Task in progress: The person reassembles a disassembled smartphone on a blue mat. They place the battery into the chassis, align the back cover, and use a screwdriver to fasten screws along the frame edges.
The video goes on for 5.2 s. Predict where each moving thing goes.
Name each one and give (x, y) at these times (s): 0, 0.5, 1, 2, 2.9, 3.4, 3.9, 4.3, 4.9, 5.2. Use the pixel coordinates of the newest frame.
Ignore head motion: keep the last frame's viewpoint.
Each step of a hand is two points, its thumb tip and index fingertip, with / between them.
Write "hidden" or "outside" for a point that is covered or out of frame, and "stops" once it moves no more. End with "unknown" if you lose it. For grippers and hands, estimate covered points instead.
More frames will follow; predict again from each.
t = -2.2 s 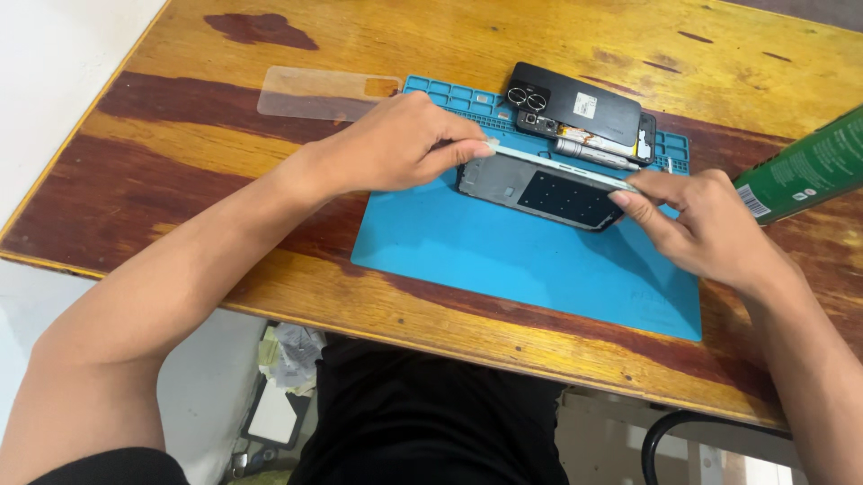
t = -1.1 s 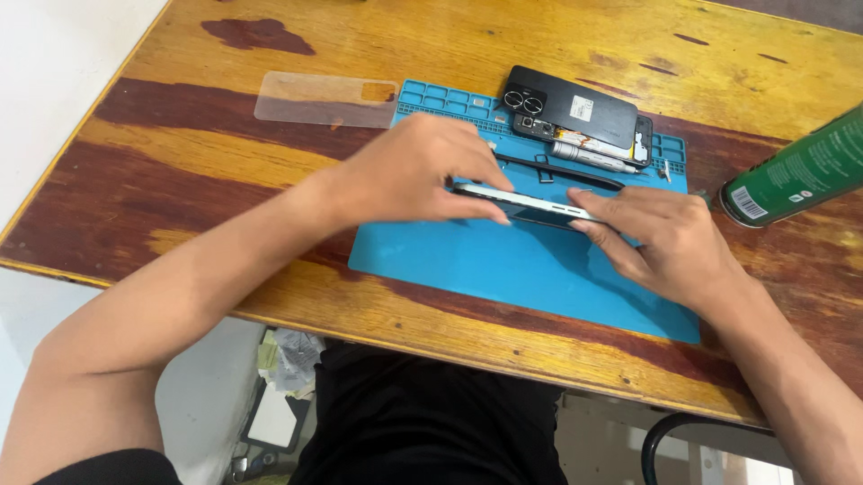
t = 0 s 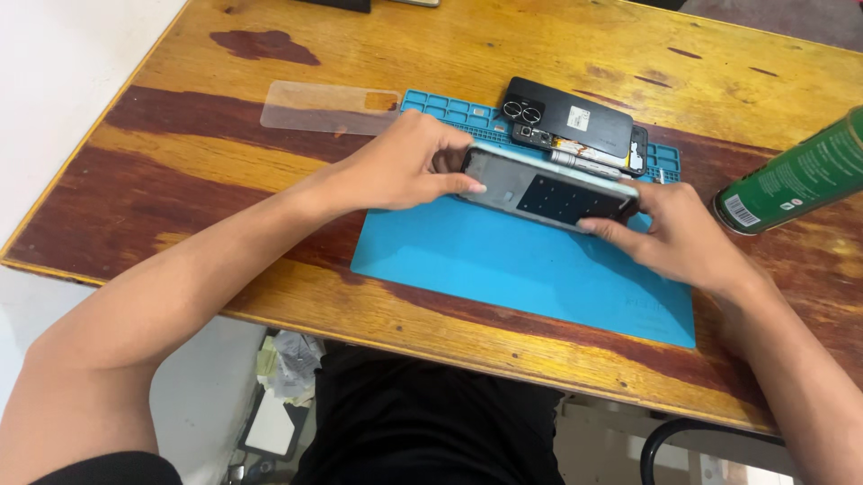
pale green smartphone chassis: (547, 190) (548, 174) (542, 196) (543, 220) (538, 232) (550, 194) (533, 234) (517, 258) stops
silver precision screwdriver: (584, 163) (584, 163) (584, 163) (584, 163) (584, 163) (584, 163) (584, 163) (584, 163) (584, 166) (598, 149)
left hand: (479, 189)/(454, 177) (485, 176)/(493, 144) (494, 215)/(492, 167) (494, 195)/(498, 184) (470, 228)/(476, 210) (488, 217)/(495, 172) (463, 237)/(480, 224) (439, 279)/(477, 219) (428, 276)/(489, 208) (425, 280)/(495, 210)
right hand: (587, 228)/(591, 197) (593, 213)/(592, 184) (584, 234)/(596, 150) (597, 208)/(589, 212) (566, 274)/(567, 257) (575, 240)/(578, 218) (573, 267)/(565, 238) (618, 195)/(613, 175) (613, 187)/(612, 165) (622, 178)/(632, 160)

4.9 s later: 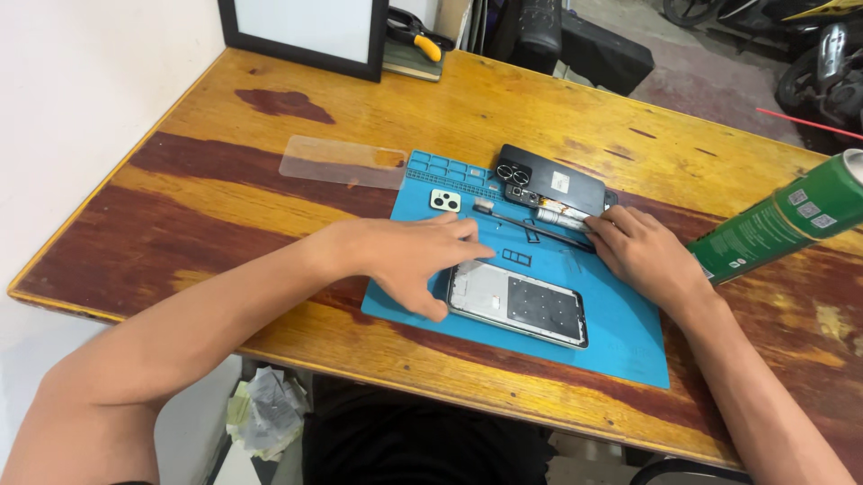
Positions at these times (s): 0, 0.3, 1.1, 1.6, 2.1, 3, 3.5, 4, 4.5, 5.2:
pale green smartphone chassis: (516, 303) (516, 303) (516, 312) (508, 309) (509, 308) (509, 306) (512, 307) (510, 304) (510, 303) (488, 237)
silver precision screwdriver: (569, 222) (582, 209) (561, 271) (545, 280) (530, 287) (535, 290) (561, 286) (584, 270) (601, 264) (601, 264)
left hand: (431, 314)/(486, 255) (428, 318)/(492, 256) (447, 335)/(467, 268) (441, 333)/(459, 265) (438, 332)/(454, 266) (436, 331)/(457, 265) (440, 330)/(459, 265) (442, 320)/(462, 259) (440, 317)/(460, 260) (459, 217)/(483, 182)
right hand: (592, 241)/(591, 222) (599, 234)/(607, 219) (522, 258)/(506, 262) (508, 271)/(499, 272) (492, 279)/(487, 274) (501, 291)/(492, 280) (522, 285)/(514, 281) (537, 272)/(547, 284) (552, 272)/(563, 282) (545, 261)/(543, 252)

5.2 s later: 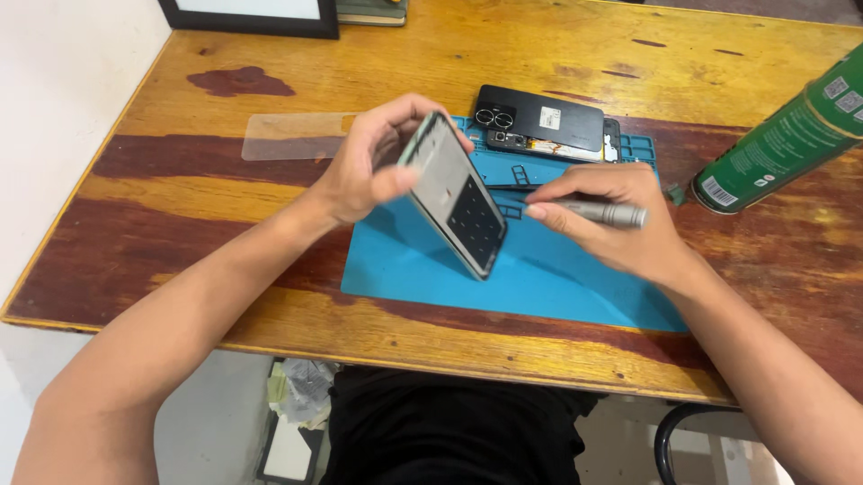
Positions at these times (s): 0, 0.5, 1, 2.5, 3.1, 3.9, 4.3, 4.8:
pale green smartphone chassis: (456, 197) (469, 187) (473, 188) (472, 189) (467, 188) (498, 199) (475, 209) (470, 200)
silver precision screwdriver: (584, 210) (565, 215) (562, 217) (564, 223) (560, 241) (554, 242) (547, 244) (559, 225)
left hand: (414, 180)/(449, 133) (431, 180)/(506, 153) (433, 193)/(509, 158) (429, 196)/(509, 159) (432, 186)/(503, 161) (496, 273)/(508, 172) (501, 275)/(516, 187) (475, 265)/(501, 209)
right hand: (535, 213)/(533, 203) (550, 206)/(535, 166) (548, 203)/(535, 165) (551, 203)/(535, 165) (540, 228)/(519, 202) (531, 242)/(522, 239) (527, 243)/(513, 228) (536, 214)/(518, 224)

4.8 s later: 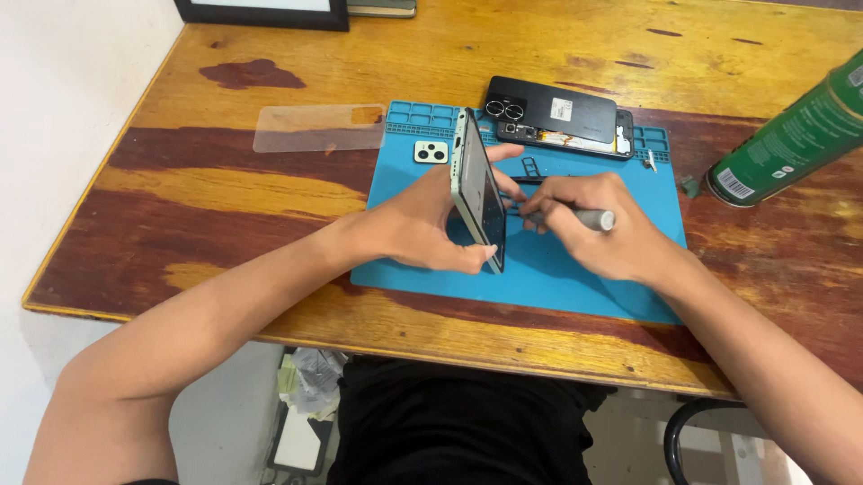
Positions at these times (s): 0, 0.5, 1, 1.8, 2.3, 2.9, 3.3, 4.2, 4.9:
pale green smartphone chassis: (479, 191) (478, 191) (477, 191) (437, 211) (458, 231) (449, 222) (449, 214) (479, 225) (430, 153)
silver precision screwdriver: (569, 217) (570, 226) (558, 248) (628, 181) (634, 224) (636, 237) (599, 206) (591, 195) (556, 237)
left hand: (484, 257)/(510, 201) (485, 259)/(519, 166) (484, 259)/(518, 179) (481, 267)/(487, 175) (501, 286)/(470, 198) (484, 279)/(460, 184) (495, 248)/(471, 170) (500, 250)/(502, 180) (420, 186)/(477, 138)
right hand: (546, 205)/(528, 216) (549, 218)/(529, 229) (536, 242)/(527, 246) (589, 153)/(560, 162) (592, 208)/(554, 225) (592, 220)/(558, 253) (557, 189)/(547, 179) (555, 175)/(550, 165) (523, 242)/(511, 234)

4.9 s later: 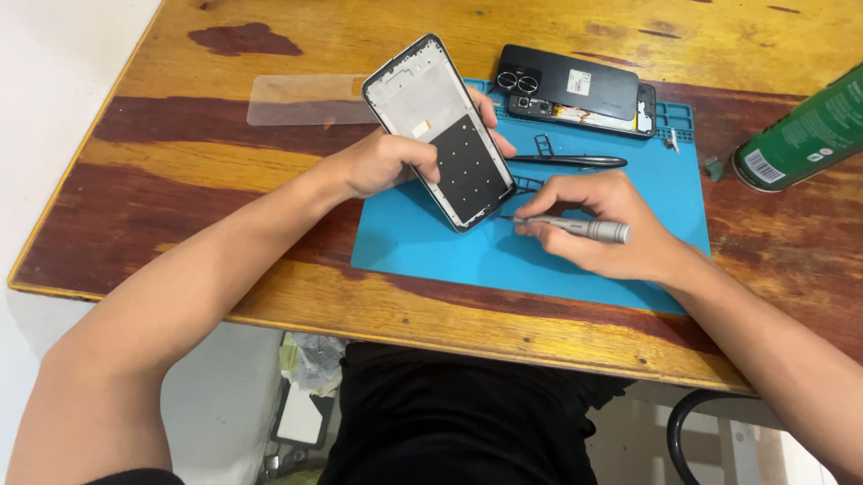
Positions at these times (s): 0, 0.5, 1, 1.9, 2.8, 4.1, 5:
silver precision screwdriver: (572, 226) (571, 224) (563, 233) (563, 240) (559, 240) (538, 231) (537, 239)
left hand: (429, 169)/(491, 118) (430, 163)/(490, 118) (430, 164)/(490, 119) (483, 193)/(496, 128) (494, 190)/(501, 130) (484, 191)/(506, 140) (451, 190)/(502, 126)
right hand: (537, 231)/(524, 222) (536, 229)/(523, 221) (527, 241)/(510, 229) (531, 250)/(513, 237) (525, 250)/(509, 241) (504, 244)/(482, 230) (503, 248)/(478, 239)

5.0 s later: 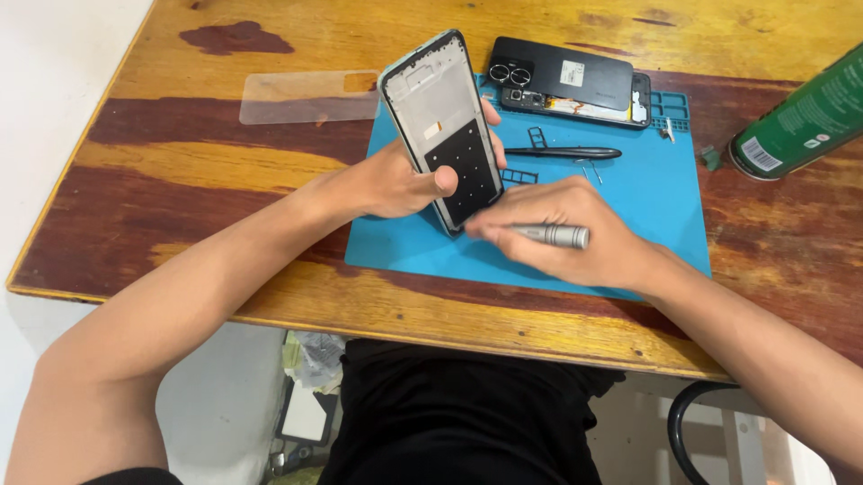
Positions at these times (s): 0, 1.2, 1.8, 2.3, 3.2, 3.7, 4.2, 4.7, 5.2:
pale green smartphone chassis: (442, 132) (513, 160) (513, 157) (521, 166) (511, 151) (486, 175) (484, 182) (482, 182) (478, 193)
silver precision screwdriver: (531, 233) (563, 246) (532, 254) (592, 244) (571, 214) (579, 191) (580, 192) (578, 193) (572, 197)
left hand: (443, 186)/(495, 119) (474, 128)/(532, 162) (469, 124)/(532, 131) (467, 126)/(533, 184) (460, 102)/(532, 177) (456, 96)/(523, 228) (460, 94)/(523, 235) (458, 96)/(521, 236) (467, 109)/(512, 244)
right hand: (497, 242)/(472, 234) (532, 208)/(516, 200) (501, 233)/(487, 212) (557, 195)/(541, 191) (549, 160)/(542, 142) (558, 146)/(546, 122) (559, 144)/(547, 118) (555, 149)/(543, 124) (548, 157)/(534, 129)

